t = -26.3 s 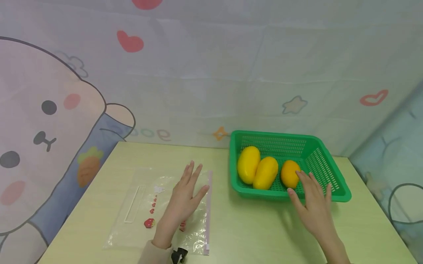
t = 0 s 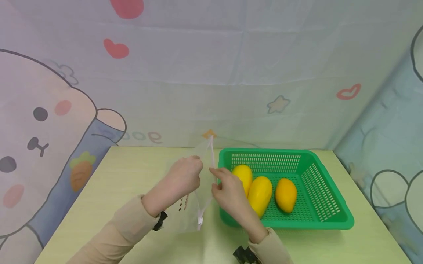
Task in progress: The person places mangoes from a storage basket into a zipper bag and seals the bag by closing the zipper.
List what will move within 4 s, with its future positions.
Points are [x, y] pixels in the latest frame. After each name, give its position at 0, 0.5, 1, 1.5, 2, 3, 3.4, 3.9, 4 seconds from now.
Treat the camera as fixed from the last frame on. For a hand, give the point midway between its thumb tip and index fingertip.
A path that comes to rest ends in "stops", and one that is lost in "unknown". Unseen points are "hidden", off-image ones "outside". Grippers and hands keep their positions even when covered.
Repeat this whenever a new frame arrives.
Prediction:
clear printed zipper bag: [181, 191] [183, 189] [185, 183] [186, 184] [187, 190] stops
left hand: [192, 174] [187, 169] [182, 157] [179, 159] [187, 159] stops
right hand: [210, 174] [214, 173] [221, 171] [225, 171] [217, 172] [223, 174] [227, 175] [234, 179] [236, 180]

